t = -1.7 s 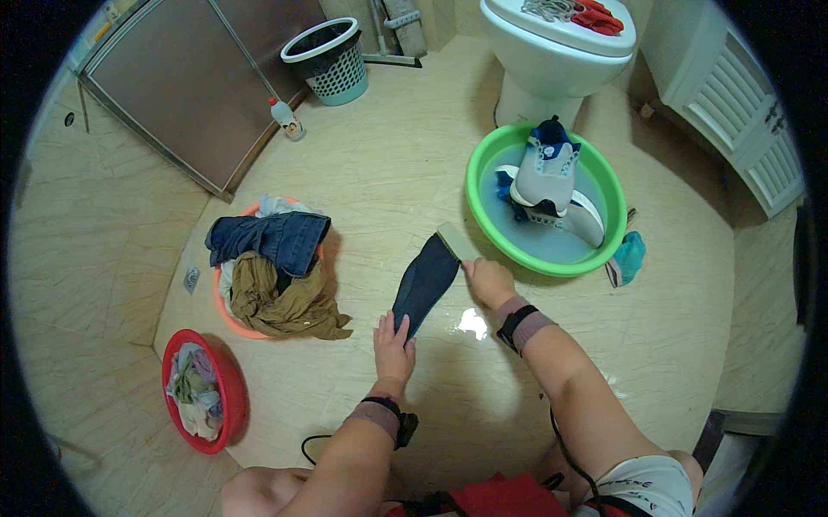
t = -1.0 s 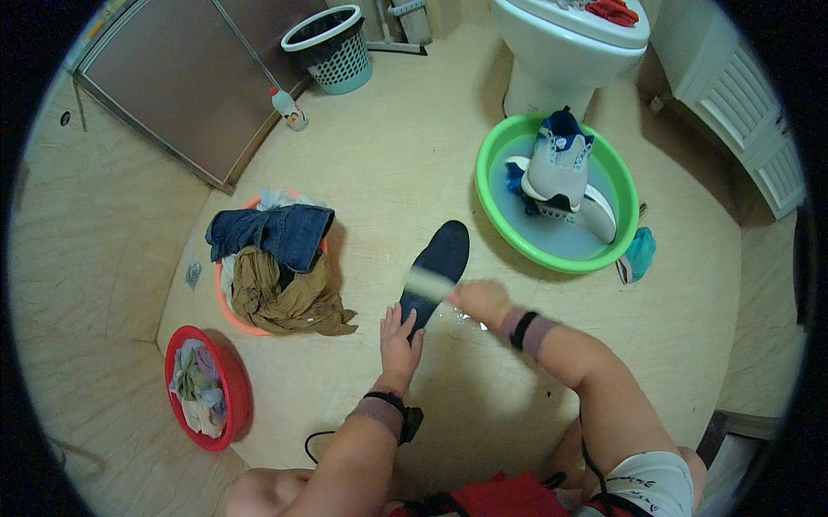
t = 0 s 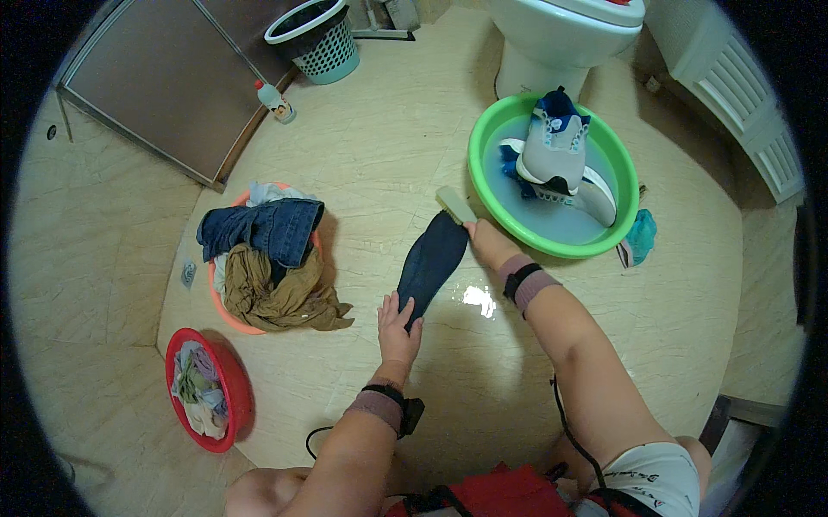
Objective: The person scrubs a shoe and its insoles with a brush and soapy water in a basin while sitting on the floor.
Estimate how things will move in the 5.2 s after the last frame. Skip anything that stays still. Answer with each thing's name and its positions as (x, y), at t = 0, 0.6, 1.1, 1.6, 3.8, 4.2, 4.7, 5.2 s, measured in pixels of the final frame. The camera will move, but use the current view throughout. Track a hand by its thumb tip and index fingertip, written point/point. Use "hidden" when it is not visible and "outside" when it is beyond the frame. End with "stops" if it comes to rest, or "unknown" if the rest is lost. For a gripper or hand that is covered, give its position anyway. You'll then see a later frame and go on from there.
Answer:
pale green scrub brush: (455, 207) (421, 282) (475, 220) (473, 220) (462, 219) (451, 232) (469, 212) (445, 244)
dark navy insole: (431, 264) (431, 261) (434, 259) (425, 271) (449, 272) (446, 272) (450, 269) (441, 274)
left hand: (420, 322)/(414, 301) (416, 323)/(410, 302) (429, 305)/(418, 286) (407, 311)/(403, 286) (433, 324)/(428, 292) stops
right hand: (460, 236)/(468, 244) (443, 293)/(457, 292) (494, 239)/(497, 256) (491, 238)/(497, 256) (465, 243)/(477, 254) (459, 255)/(466, 264) (473, 242)/(480, 252) (455, 266)/(470, 276)

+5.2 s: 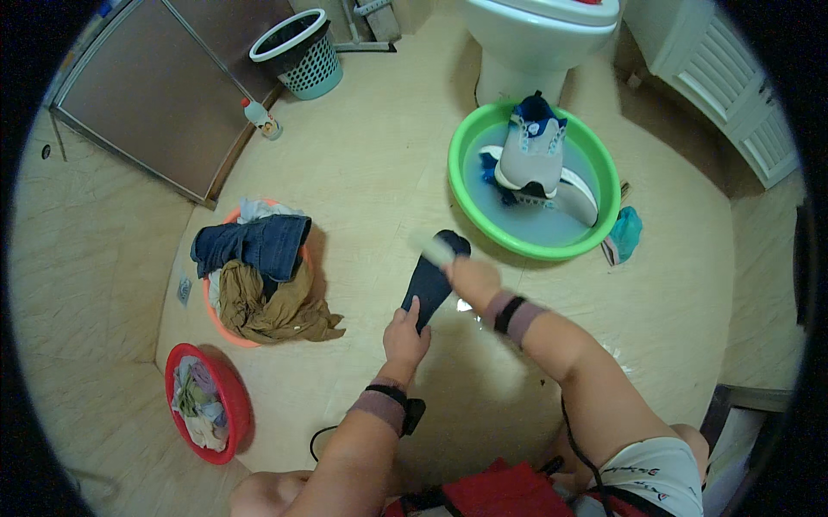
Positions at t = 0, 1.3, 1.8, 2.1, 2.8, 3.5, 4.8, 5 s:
pale green scrub brush: (433, 251) (433, 242) (421, 276) (455, 216) (428, 284) (429, 256) (437, 242) (428, 267)
right hand: (443, 272)/(459, 281) (447, 266)/(461, 272) (440, 292)/(454, 296) (465, 243)/(467, 252) (449, 291)/(463, 293) (445, 277)/(457, 284) (449, 265)/(458, 271) (448, 277)/(460, 281)

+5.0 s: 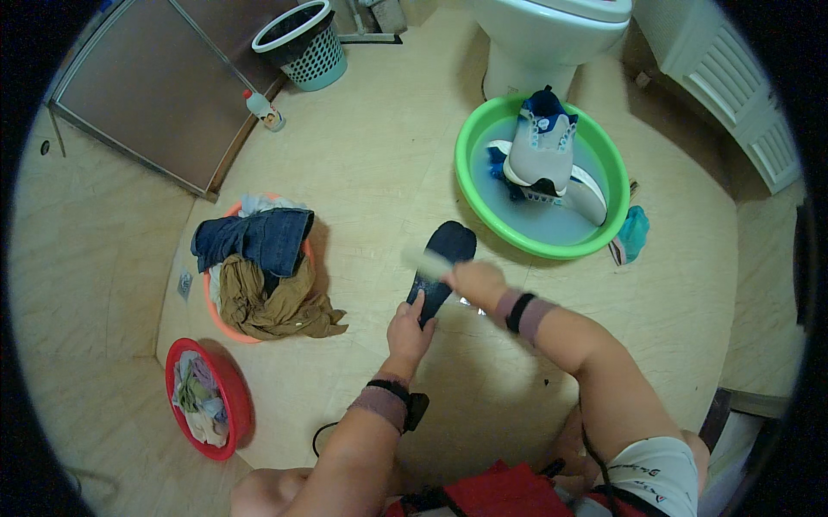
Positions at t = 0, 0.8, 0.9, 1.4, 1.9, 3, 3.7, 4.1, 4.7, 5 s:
pale green scrub brush: (428, 264) (415, 282) (440, 234) (462, 210) (441, 218) (438, 253) (419, 287) (430, 275) (452, 244) (442, 295)
right hand: (448, 274)/(461, 278) (441, 291)/(455, 293) (454, 253)/(463, 264) (462, 240)/(468, 251) (450, 245)/(462, 258) (451, 267)/(465, 271) (442, 292)/(457, 296) (451, 288)/(467, 291) (470, 268)/(486, 278) (464, 311)/(480, 314)

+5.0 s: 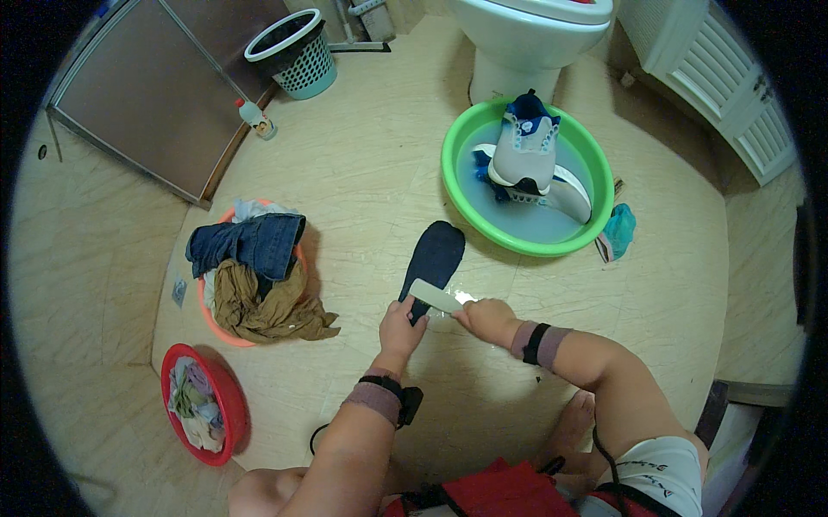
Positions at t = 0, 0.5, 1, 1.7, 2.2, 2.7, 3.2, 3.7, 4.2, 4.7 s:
pale green scrub brush: (436, 296) (434, 272) (456, 251) (428, 284) (417, 303) (415, 309) (433, 283) (450, 249) (467, 234) (447, 236)
dark navy insole: (432, 265) (430, 298) (433, 296) (421, 297) (423, 289) (423, 288) (428, 290) (424, 294) (385, 262) (362, 268)
left hand: (425, 318)/(412, 293) (459, 329)/(444, 311) (438, 329)/(423, 301) (432, 335)/(408, 304) (431, 335)/(406, 304) (432, 335)/(396, 306) (434, 334)/(395, 307) (430, 328)/(397, 308) (365, 288)/(359, 276) (414, 328)/(376, 293)
right hand: (458, 311)/(474, 314) (451, 288)/(465, 301) (471, 271)/(484, 284) (452, 299)/(468, 301) (441, 313)/(457, 316) (441, 318)/(457, 316) (453, 296)/(470, 296) (459, 275)/(476, 281) (482, 252)/(491, 268) (464, 254)/(478, 264)

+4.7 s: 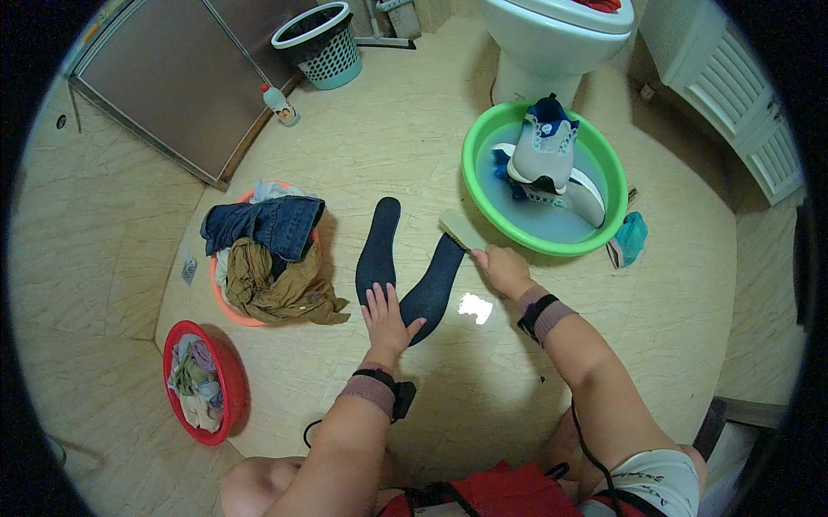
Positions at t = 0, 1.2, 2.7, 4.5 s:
pale green scrub brush: (461, 233) (424, 304) (464, 226) (427, 313)
right hand: (476, 250)/(489, 262) (450, 308)/(464, 307) (471, 256)/(484, 264) (451, 328)/(465, 324)

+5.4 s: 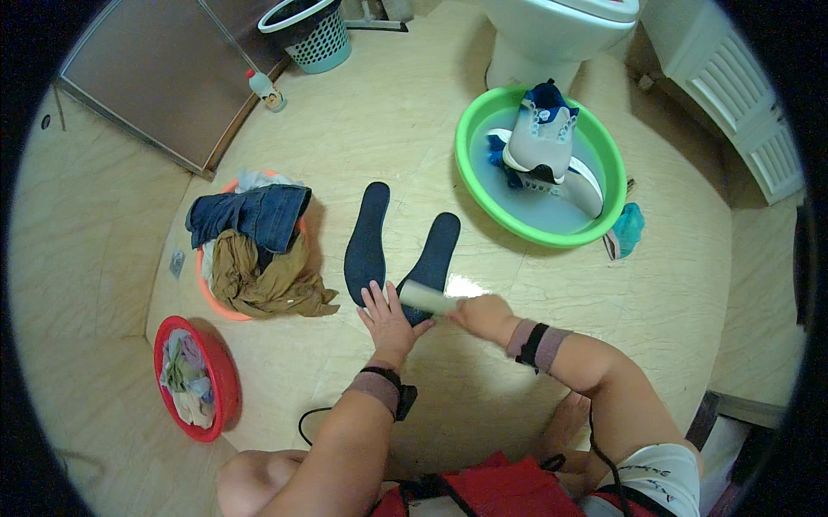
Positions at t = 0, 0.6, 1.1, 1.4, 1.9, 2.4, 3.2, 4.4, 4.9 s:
pale green scrub brush: (427, 299) (488, 245) (465, 241) (438, 282) (438, 285) (514, 226) (531, 220) (557, 212) (532, 186)
dark navy insole: (431, 266) (477, 271) (461, 293) (445, 268) (443, 271) (409, 262) (460, 298) stops
white and blue sneaker: (541, 134) (541, 134) (541, 134) (541, 134) (541, 134) (541, 134) (541, 134) (550, 203) (506, 183)
green plastic basin: (540, 167) (540, 167) (540, 167) (540, 167) (540, 167) (540, 167) (540, 167) (527, 230) (509, 232)
left hand: (431, 325)/(386, 284) (470, 309)/(475, 280) (471, 312)/(453, 299) (450, 302)/(434, 299) (446, 308)/(431, 307) (447, 269)/(437, 266) (500, 225)/(506, 223) (479, 252)/(481, 263) (416, 215)/(397, 195)
right hand: (450, 313)/(469, 316) (501, 265)/(515, 278) (481, 263)/(496, 273) (458, 301)/(475, 303) (459, 299)/(475, 301) (550, 246)/(568, 235) (551, 245)/(563, 239) (595, 228)/(598, 217) (547, 217)/(546, 218)

